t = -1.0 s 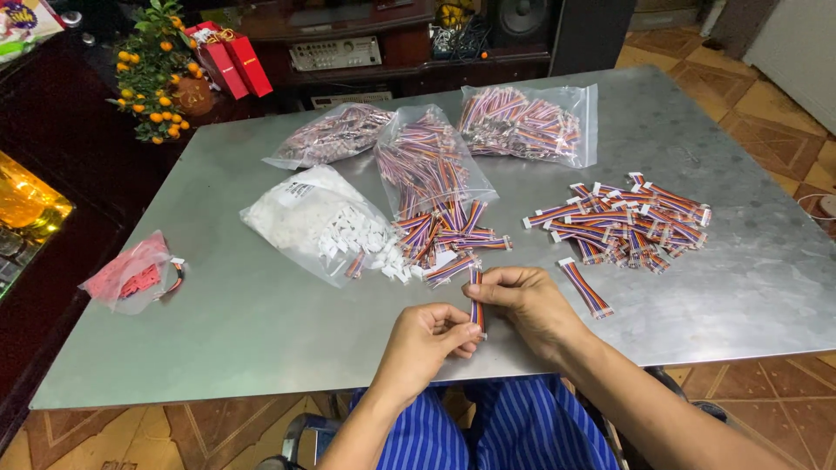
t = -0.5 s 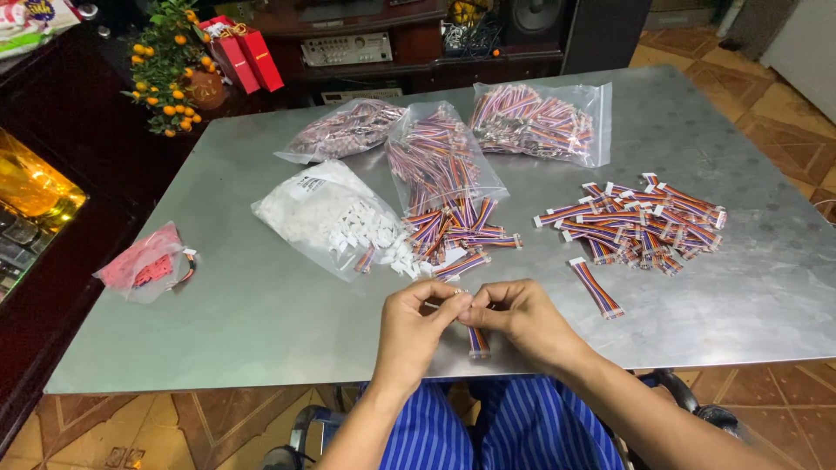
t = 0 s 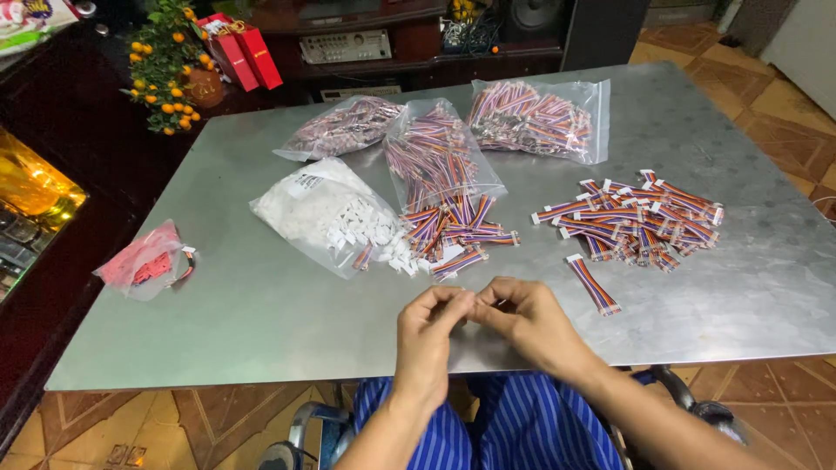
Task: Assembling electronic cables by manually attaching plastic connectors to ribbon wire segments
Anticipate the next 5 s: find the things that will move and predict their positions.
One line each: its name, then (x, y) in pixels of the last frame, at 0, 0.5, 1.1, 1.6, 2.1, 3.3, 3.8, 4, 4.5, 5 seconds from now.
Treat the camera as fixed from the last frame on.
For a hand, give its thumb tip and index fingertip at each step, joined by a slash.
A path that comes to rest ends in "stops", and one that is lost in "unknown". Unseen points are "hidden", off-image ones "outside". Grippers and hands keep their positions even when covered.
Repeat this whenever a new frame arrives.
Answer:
multicolored ribbon wire segment: (479, 301) (484, 277) (476, 277) (471, 284) (470, 285) (473, 290) stops
small white plastic connector: hidden (413, 269) (418, 281) (455, 291) (457, 280) (458, 284) (461, 288) stops
left hand: (469, 295)/(468, 301) (407, 278)/(410, 267) (423, 288)/(422, 279) (464, 297)/(455, 279) (454, 279)/(461, 265) (452, 281)/(461, 271) (455, 283)/(462, 272) (456, 285)/(463, 274) (453, 284)/(462, 274) (458, 297)/(463, 277)
right hand: (467, 307)/(471, 320) (485, 281)/(488, 290) (479, 282)/(480, 288) (475, 287)/(473, 294) (475, 287)/(477, 296) (473, 292)/(473, 297) (476, 293)/(475, 305) (474, 296)/(475, 305) (476, 293)/(476, 299) (473, 301)/(478, 308)

